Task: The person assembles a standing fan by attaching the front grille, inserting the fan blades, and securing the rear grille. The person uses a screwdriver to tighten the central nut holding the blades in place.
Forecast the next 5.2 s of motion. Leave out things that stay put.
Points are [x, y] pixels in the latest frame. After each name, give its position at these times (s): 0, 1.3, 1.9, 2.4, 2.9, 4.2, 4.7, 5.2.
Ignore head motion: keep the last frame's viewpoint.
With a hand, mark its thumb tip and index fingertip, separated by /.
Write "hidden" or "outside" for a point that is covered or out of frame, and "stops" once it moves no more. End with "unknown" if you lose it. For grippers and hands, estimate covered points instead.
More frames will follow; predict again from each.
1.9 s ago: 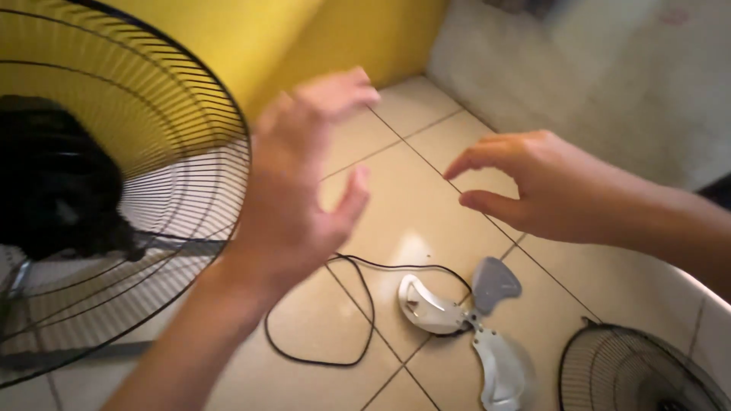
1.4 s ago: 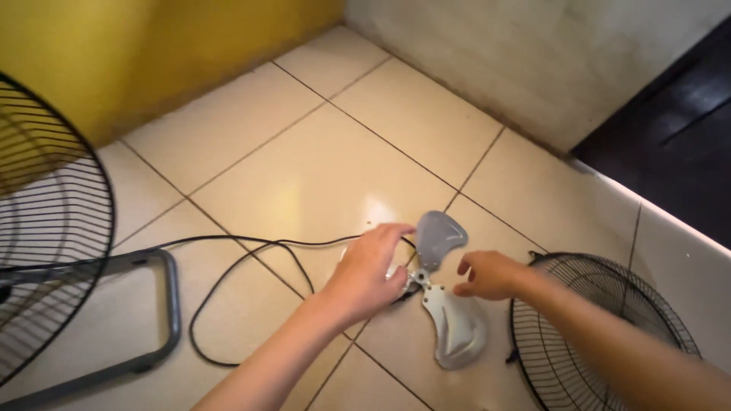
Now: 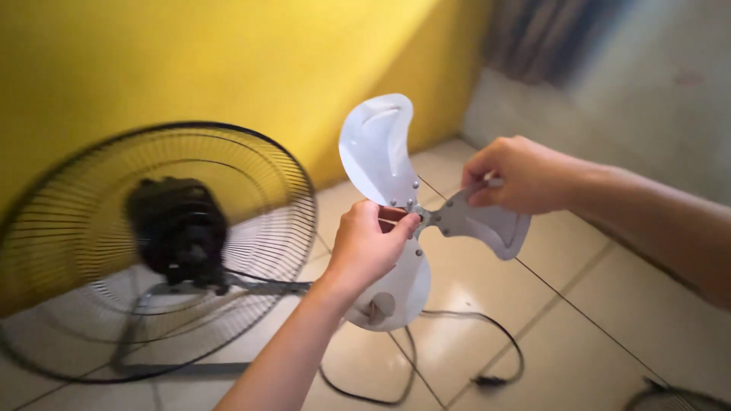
silver three-blade fan propeller: [418, 218] [181, 291] [190, 286] [200, 276] [200, 260] [199, 275] [198, 272] [209, 262]
left hand: [417, 218]/[409, 217] [23, 163]/[33, 111] outside/[39, 129] outside/[49, 135] outside/[31, 133] outside/[36, 128] outside/[27, 126] outside/[22, 147]
right hand: [469, 205]/[463, 195] [214, 273]/[212, 253] [213, 271]/[205, 250] [223, 266]/[218, 251] [205, 261]/[198, 255] [209, 268]/[206, 258] [208, 268]/[214, 250] [215, 258]/[219, 240]

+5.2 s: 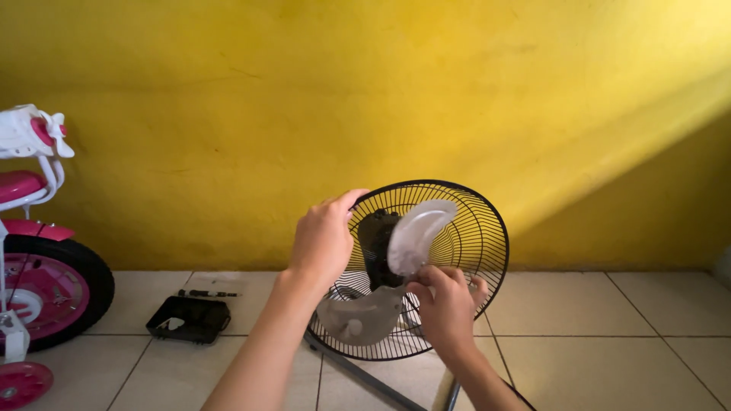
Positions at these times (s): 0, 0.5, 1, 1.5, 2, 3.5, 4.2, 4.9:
silver three-blade fan propeller: [409, 284] [419, 283] [420, 282] [414, 280] [410, 277] [379, 254] stops
black fan body with rear grille and stand: [396, 260] [395, 262] [396, 261] [393, 261] [394, 260] [367, 236] stops
black tool case with clear lid: [188, 319] [188, 319] [188, 319] [188, 319] [188, 319] [188, 319] [187, 326] [255, 378]
left hand: [342, 216]/[363, 190] [374, 228]/[376, 196] [373, 222]/[375, 197] [372, 220]/[372, 196] [359, 219]/[364, 199] [233, 349]/[230, 312] [232, 351]/[240, 353] [263, 384]/[269, 378]
right hand: [412, 283]/[419, 273] [419, 284]/[413, 285] [424, 278]/[435, 274] [409, 278]/[421, 270] [415, 278]/[420, 270] [262, 317]/[250, 299] [263, 343]/[251, 351] [339, 382]/[335, 391]

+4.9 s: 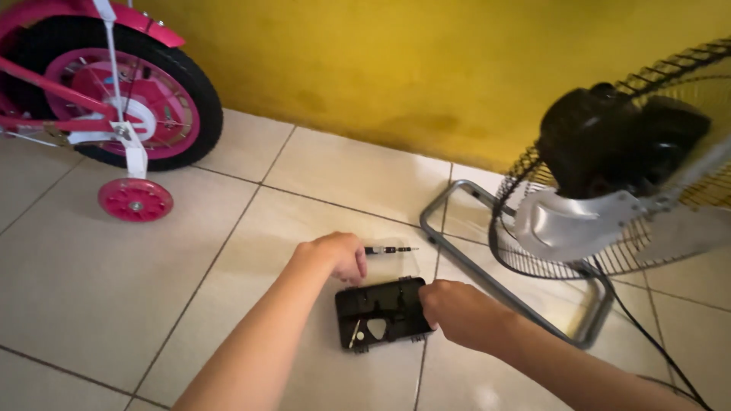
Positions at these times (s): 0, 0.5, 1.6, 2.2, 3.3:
black tool case with clear lid: [384, 313] [400, 343] stops
black and silver screwdriver: [384, 250] [386, 268] [401, 204] [380, 176] outside
left hand: [355, 285]/[361, 278] [349, 269]/[361, 263] [366, 258]/[371, 263] [364, 261]/[369, 266] [621, 89]/[589, 96]
right hand: [448, 319]/[441, 327] [432, 284]/[418, 285] [412, 223]/[413, 213] [398, 204]/[400, 187] outside

